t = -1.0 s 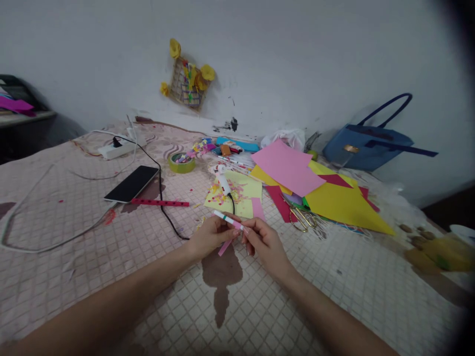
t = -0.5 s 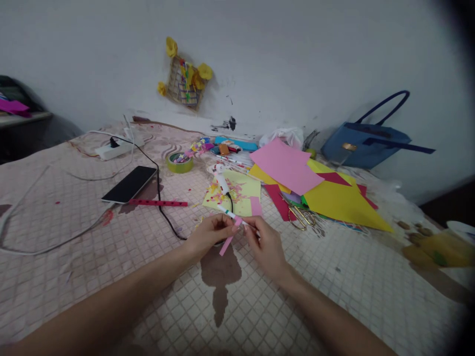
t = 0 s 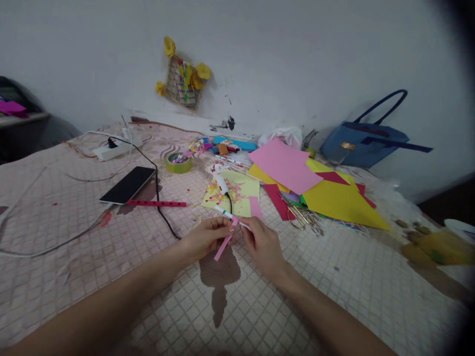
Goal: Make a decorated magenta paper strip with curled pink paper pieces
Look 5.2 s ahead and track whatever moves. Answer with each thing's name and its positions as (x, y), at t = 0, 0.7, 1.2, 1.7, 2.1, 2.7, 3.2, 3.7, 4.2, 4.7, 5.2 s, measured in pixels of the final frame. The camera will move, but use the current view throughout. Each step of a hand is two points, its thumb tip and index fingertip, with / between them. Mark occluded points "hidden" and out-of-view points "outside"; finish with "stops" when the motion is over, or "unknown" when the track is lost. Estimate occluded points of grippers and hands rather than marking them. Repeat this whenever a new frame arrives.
narrow pink paper strip: (226, 241) (221, 243) (217, 240) (218, 239) (220, 237) (222, 242) (220, 241) (220, 240) (231, 221) stops
left hand: (237, 229)/(232, 230) (238, 229)/(231, 231) (235, 227)/(232, 230) (236, 228)/(234, 228) (235, 228)/(236, 230) (239, 228)/(234, 229) (236, 224)/(234, 228) (237, 224)/(233, 229) (236, 223)/(232, 222) (237, 225)/(232, 225) (237, 226)/(238, 220)
right hand: (245, 229)/(237, 222) (243, 230)/(235, 224) (243, 230)/(234, 220) (246, 226)/(237, 217) (247, 226)/(238, 215) (246, 229)/(235, 216) (245, 228)/(234, 216) (243, 226)/(234, 219) (240, 224)/(233, 226) (239, 228)/(237, 229) (240, 225)/(240, 234)

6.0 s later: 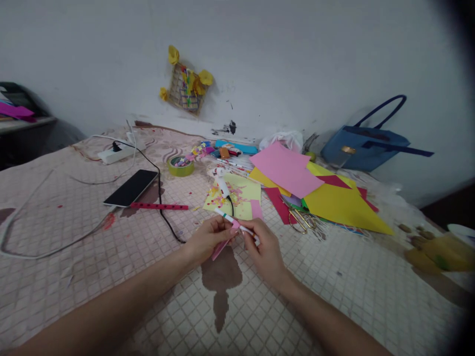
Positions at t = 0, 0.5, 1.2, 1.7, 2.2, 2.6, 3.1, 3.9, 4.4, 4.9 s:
narrow pink paper strip: (229, 236) (233, 228) (234, 225) (233, 226) (236, 225) (235, 225) stops
right hand: (246, 233)/(238, 224) (243, 230)/(237, 233) (244, 232)/(236, 227) (241, 234)/(239, 224) (245, 226)/(242, 235) (243, 232)/(239, 228) (242, 232)/(240, 226) (241, 232)/(238, 231) (244, 234)/(239, 223) (245, 232)/(238, 231)

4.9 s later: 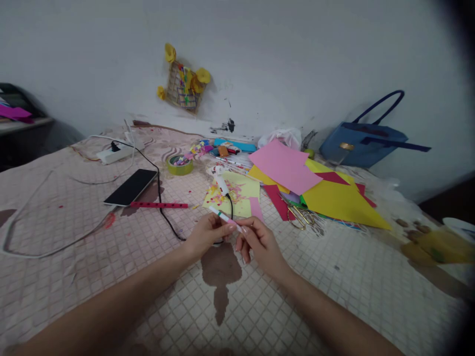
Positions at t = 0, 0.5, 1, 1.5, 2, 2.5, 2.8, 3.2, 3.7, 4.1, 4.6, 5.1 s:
left hand: (238, 227)/(233, 229) (235, 224)/(234, 225) (236, 227)/(235, 227) (236, 227)/(235, 228) (236, 226)/(235, 228) (230, 214)/(228, 220) (231, 217)/(229, 222) (235, 220)/(231, 227) (231, 216)/(228, 224) (236, 220)/(234, 226) (232, 222)/(230, 222) (230, 219)/(230, 218)
right hand: (244, 228)/(236, 227) (253, 218)/(239, 226) (246, 221)/(245, 234) (238, 234)/(244, 240) (238, 236)/(247, 243) (259, 209)/(253, 222) (263, 209)/(265, 223) (260, 217)/(256, 203) (256, 223)/(247, 214) (241, 239)/(237, 216) (240, 233)/(230, 217) (237, 224)/(229, 221)

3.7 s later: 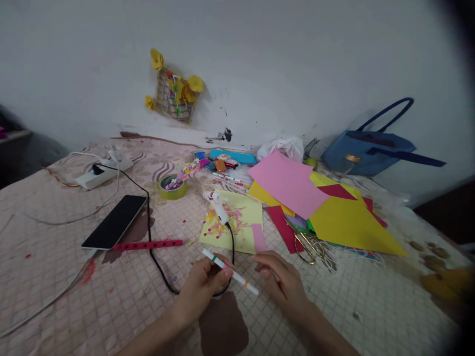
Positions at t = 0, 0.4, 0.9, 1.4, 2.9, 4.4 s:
white marker pen: (231, 272) (236, 275) (230, 271) (229, 271) (237, 280) (234, 278)
narrow pink paper strip: (229, 270) (235, 274) (230, 271) (230, 271) (237, 280) (234, 278)
left hand: (234, 271)/(230, 275) (240, 275)/(238, 277) (236, 275)/(232, 269) (233, 275)/(232, 268) (243, 285)/(237, 281) (239, 279)/(236, 279)
right hand: (263, 274)/(253, 262) (247, 298)/(241, 268) (245, 289)/(232, 271) (241, 279)/(231, 273) (245, 289)/(240, 299) (242, 289)/(237, 288)

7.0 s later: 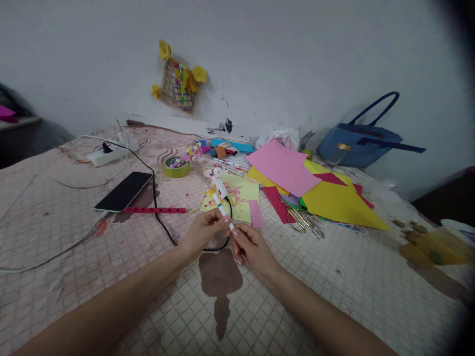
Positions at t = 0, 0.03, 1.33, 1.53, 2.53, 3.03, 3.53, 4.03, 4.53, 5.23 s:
white marker pen: (229, 223) (229, 223) (229, 221) (228, 222) (228, 223) (264, 200) (257, 189) (251, 180) stops
narrow pink paper strip: (227, 221) (227, 220) (229, 222) (228, 223) (219, 213) (219, 210) (228, 223) (232, 226) (236, 231) (260, 215)
left hand: (230, 219)/(227, 228) (230, 219)/(228, 227) (233, 222)/(230, 228) (234, 224)/(232, 229) (225, 214)/(225, 211) (221, 208)/(220, 206) (230, 223)/(229, 222) (233, 226)/(233, 222) (236, 229)/(235, 226) (224, 212)/(225, 214)
right hand: (233, 229)/(228, 237) (233, 229)/(228, 237) (230, 234)/(225, 242) (230, 234)/(223, 243) (233, 232)/(233, 238) (268, 206)/(268, 212) unknown

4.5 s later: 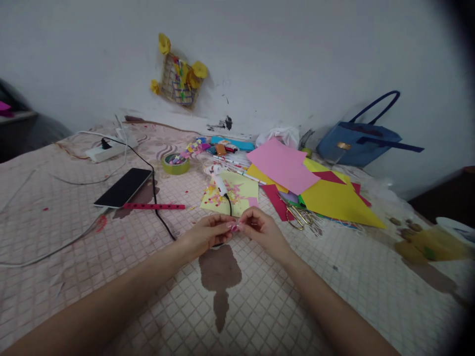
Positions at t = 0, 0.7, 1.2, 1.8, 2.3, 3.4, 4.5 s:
narrow pink paper strip: (235, 227) (260, 211) (254, 230) (263, 230) (247, 229) (241, 230) (234, 234)
decorated magenta paper strip: (154, 207) (154, 207) (154, 207) (168, 202) (215, 233) (209, 236) (182, 220)
left hand: (236, 225)/(235, 222) (224, 209)/(225, 211) (204, 208)/(204, 208) (181, 203)/(178, 204) (230, 209)/(230, 214) (229, 216)/(229, 220) (194, 200)/(195, 199)
right hand: (239, 225)/(241, 224) (266, 194)/(270, 196) (260, 206)/(256, 199) (262, 205)/(259, 198) (250, 213)/(248, 200) (242, 218)/(244, 217) (212, 180)/(219, 185)

